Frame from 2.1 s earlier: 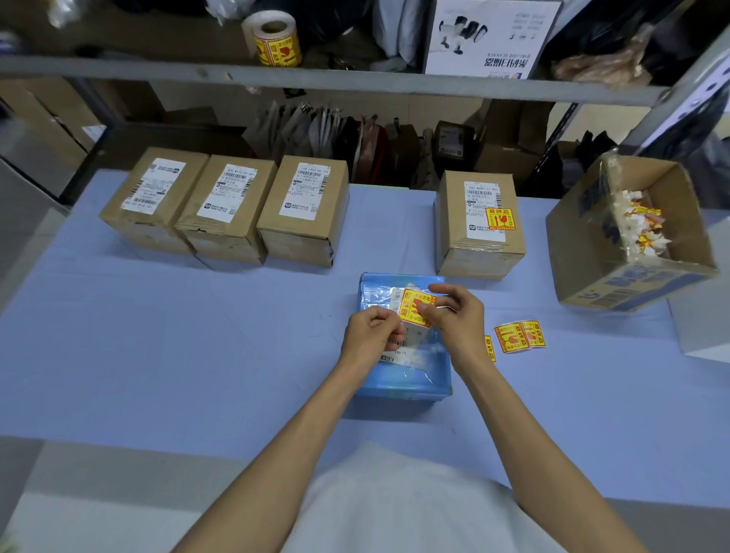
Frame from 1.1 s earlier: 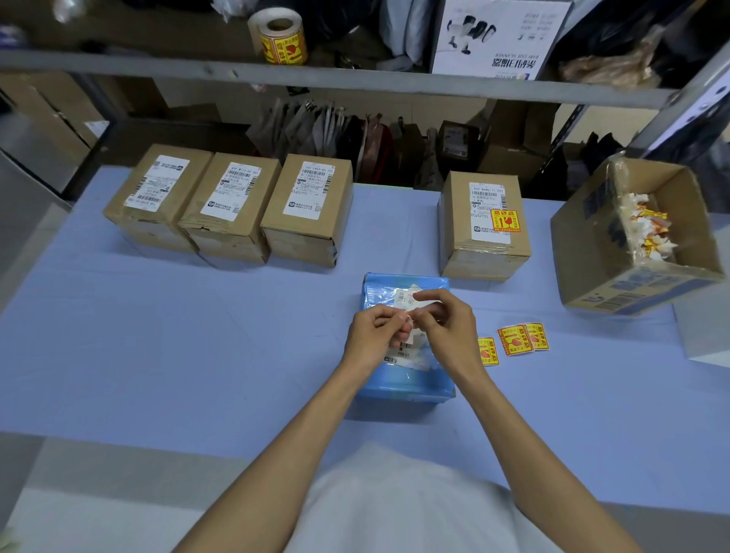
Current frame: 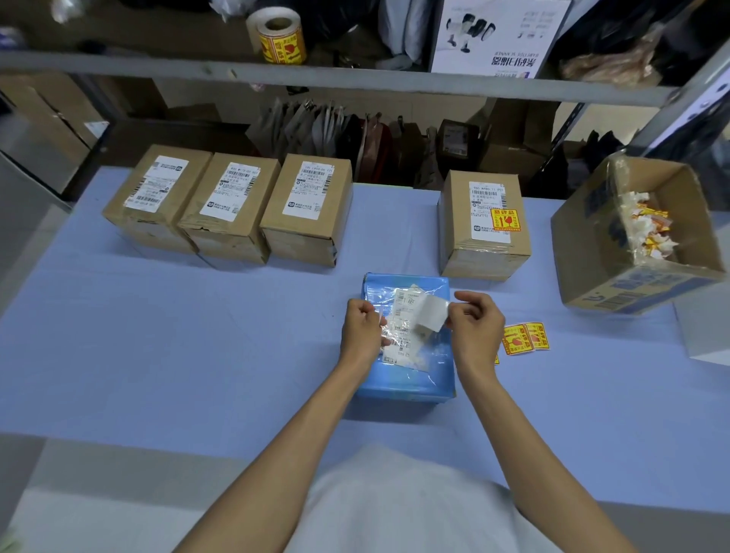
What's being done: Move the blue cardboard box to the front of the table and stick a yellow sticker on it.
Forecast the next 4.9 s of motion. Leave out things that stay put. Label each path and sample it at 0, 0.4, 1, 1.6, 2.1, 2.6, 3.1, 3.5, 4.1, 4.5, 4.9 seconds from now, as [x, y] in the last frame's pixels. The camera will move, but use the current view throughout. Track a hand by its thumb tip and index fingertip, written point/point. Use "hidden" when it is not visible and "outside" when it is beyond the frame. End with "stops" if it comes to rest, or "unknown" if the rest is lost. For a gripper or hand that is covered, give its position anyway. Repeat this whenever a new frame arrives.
yellow and red sticker: [430, 312] [421, 315] [420, 316] [414, 312] [424, 315] [428, 327] [429, 332] [427, 340] stops
left hand: [370, 314]/[375, 312] [371, 320]/[383, 300] [431, 330]/[420, 318] [403, 314]/[402, 315] [409, 307]/[407, 310] [418, 321]/[413, 321] [420, 326]/[415, 325] [420, 338]/[414, 336] [421, 323]/[390, 316] [428, 344]/[396, 317] [391, 333]/[400, 309]
right hand: [456, 311]/[454, 295] [445, 311]/[443, 296] [439, 312]/[437, 298] [425, 311]/[426, 308] [435, 316]/[444, 310] [440, 328]/[445, 322] [441, 335]/[448, 323] [440, 342]/[453, 321] [431, 324]/[454, 318] [421, 344]/[450, 319] [435, 348]/[450, 315]

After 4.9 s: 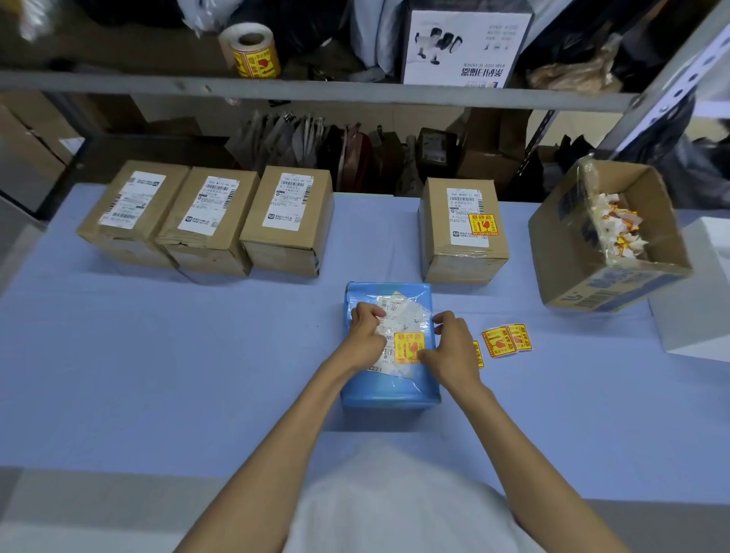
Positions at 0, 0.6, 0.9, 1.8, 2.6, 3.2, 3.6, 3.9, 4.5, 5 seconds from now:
blue cardboard box: [391, 344] [391, 344] [391, 344] [391, 344] [391, 344] [391, 344] [389, 344] [390, 345] [375, 251] [380, 227]
white sticker backing paper: hidden [399, 280] [413, 268] [498, 258] [659, 184] hidden hidden hidden hidden hidden
left hand: [374, 341]/[382, 317] [397, 281]/[400, 277] [413, 273]/[413, 267] [498, 258]/[492, 245] [623, 198]/[628, 187] [494, 237]/[501, 228] [372, 332]/[346, 307] [378, 351]/[353, 328] [352, 258]/[345, 243] [363, 240]/[354, 225]
right hand: [418, 354]/[432, 321] [400, 278]/[400, 275] [414, 269]/[413, 272] [498, 264]/[496, 253] [677, 199]/[667, 186] [570, 230]/[559, 227] [423, 334]/[434, 322] [417, 352]/[428, 340] [407, 263]/[410, 238] [408, 237]/[406, 225]

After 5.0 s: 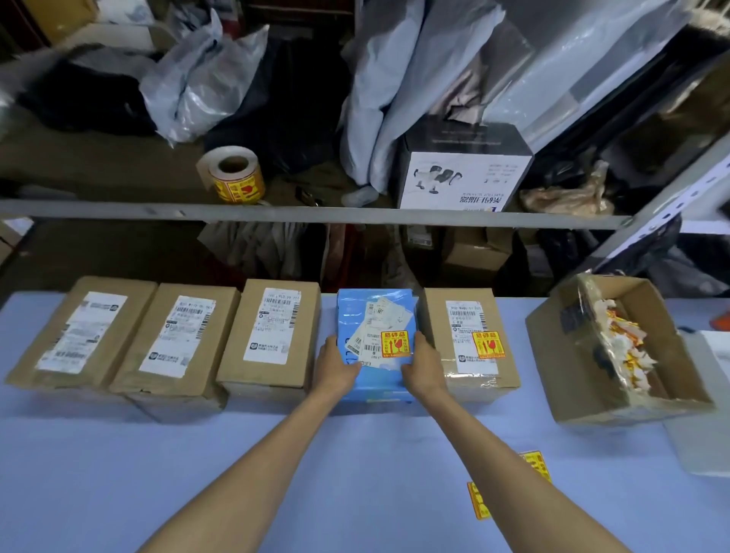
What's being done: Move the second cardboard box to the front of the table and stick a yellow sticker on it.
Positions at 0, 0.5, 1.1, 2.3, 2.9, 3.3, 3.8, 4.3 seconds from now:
brown cardboard box with shipping label: [271, 340] [271, 340] [280, 353] [411, 506] [408, 511] [408, 515] [408, 514] [412, 522]
yellow and red sticker: [479, 501] [479, 501] [479, 501] [479, 501] [479, 501] [480, 497] [480, 493] [457, 487]
left hand: [360, 364]/[348, 343] [343, 358]/[338, 338] [270, 355]/[231, 338] [402, 541]/[370, 453] [399, 545]/[364, 456] [398, 539]/[362, 452] [404, 546]/[357, 452] [447, 484]/[431, 442]
right hand: [410, 363]/[407, 346] [401, 368]/[405, 342] [289, 365]/[305, 350] [440, 524]/[448, 461] [434, 519]/[442, 460] [438, 520]/[442, 463] [480, 509]/[484, 482] [445, 491]/[466, 453]

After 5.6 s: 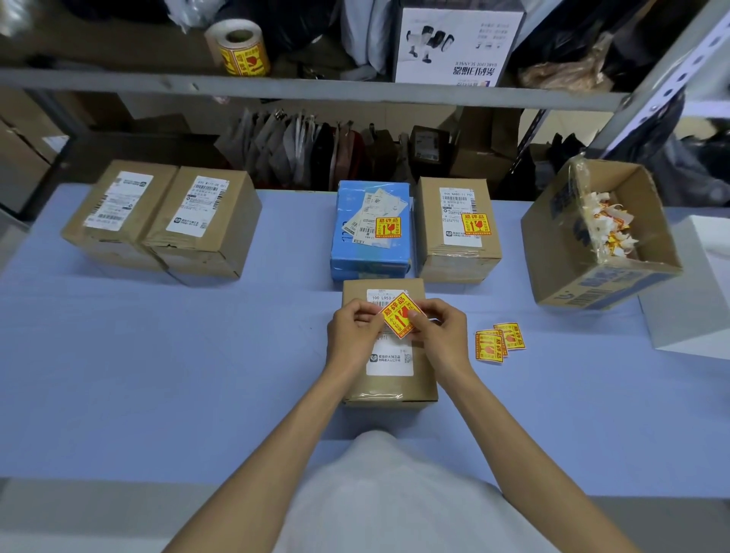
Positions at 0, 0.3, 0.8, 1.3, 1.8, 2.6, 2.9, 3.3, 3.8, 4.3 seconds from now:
yellow and red sticker: [401, 315] [402, 317] [404, 313] [401, 302] [393, 306] [389, 306] [388, 307] [393, 310] [403, 305] [398, 308]
left hand: [379, 311]/[380, 309] [380, 315]/[377, 316] [382, 316]/[381, 317] [386, 311]/[389, 314] [391, 309]/[395, 311] [391, 313]/[394, 314] [393, 314]/[395, 317] [392, 302]/[380, 314] [348, 293]/[356, 315] [392, 305]/[387, 306]
right hand: [410, 310]/[407, 305] [410, 310]/[407, 305] [414, 305]/[412, 298] [402, 311]/[405, 301] [404, 312]/[398, 303] [407, 314]/[400, 303] [401, 314]/[402, 301] [403, 310]/[405, 296] [428, 309]/[430, 293] [420, 308]/[421, 295]

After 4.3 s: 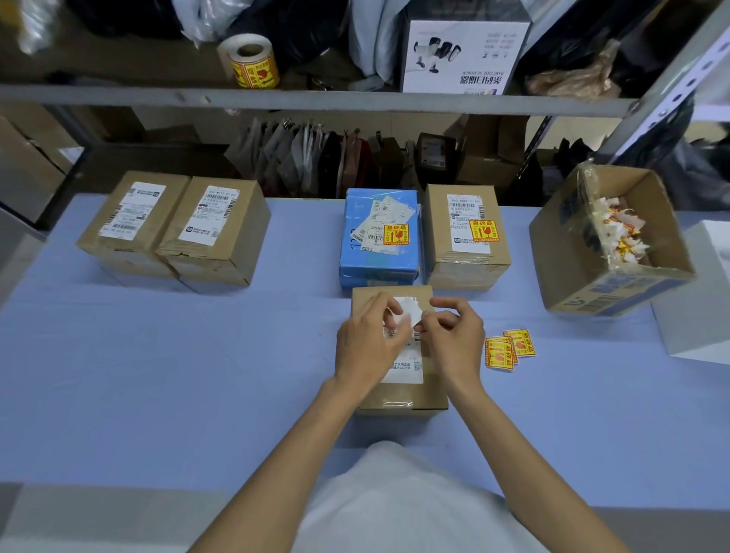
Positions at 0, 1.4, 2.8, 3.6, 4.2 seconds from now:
yellow and red sticker: [408, 316] [412, 339] [413, 349] stops
left hand: [402, 313]/[396, 313] [398, 332]/[395, 336] [382, 333]/[383, 308] [431, 256]/[430, 243] [436, 266]/[426, 252]
right hand: [429, 316]/[431, 303] [428, 341]/[444, 327] [432, 332]/[423, 321] [435, 251]/[431, 250] [435, 264]/[436, 256]

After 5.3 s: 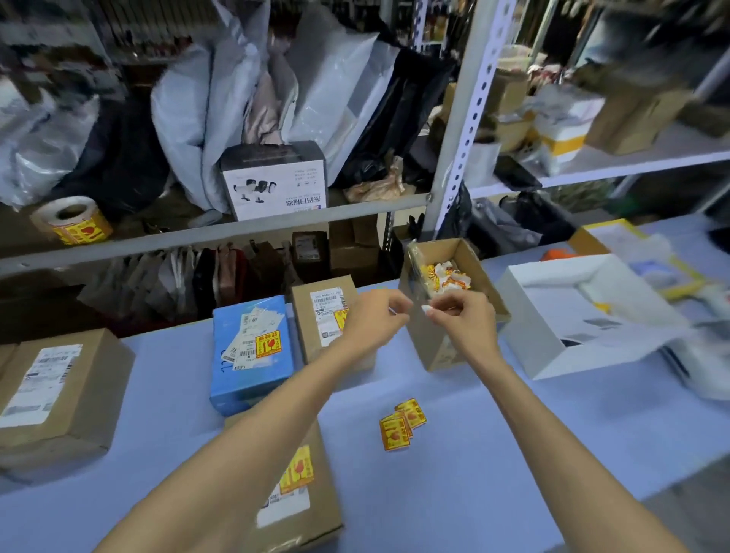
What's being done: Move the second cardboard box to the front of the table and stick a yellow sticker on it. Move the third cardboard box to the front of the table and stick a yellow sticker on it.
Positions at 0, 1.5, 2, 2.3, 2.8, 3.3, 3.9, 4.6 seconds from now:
brown cardboard box with shipping label: [287, 485] [229, 500] [129, 423] [153, 366] [156, 370] [160, 375] stops
brown cardboard box with shipping label: [57, 399] [57, 399] [57, 399] [57, 399] [57, 399] [63, 396] outside [281, 475]
left hand: [405, 315]/[413, 308] [201, 501]/[183, 488] [86, 435]/[74, 411] [118, 376]/[111, 351] [105, 379]/[98, 353] [17, 404]/outside outside [257, 495]/[231, 463]
right hand: [426, 309]/[429, 309] [246, 507]/[254, 458] [144, 419]/[145, 399] [162, 363]/[175, 342] [166, 373]/[168, 343] [52, 414]/[68, 394] outside/[70, 530] [287, 481]/[295, 443]

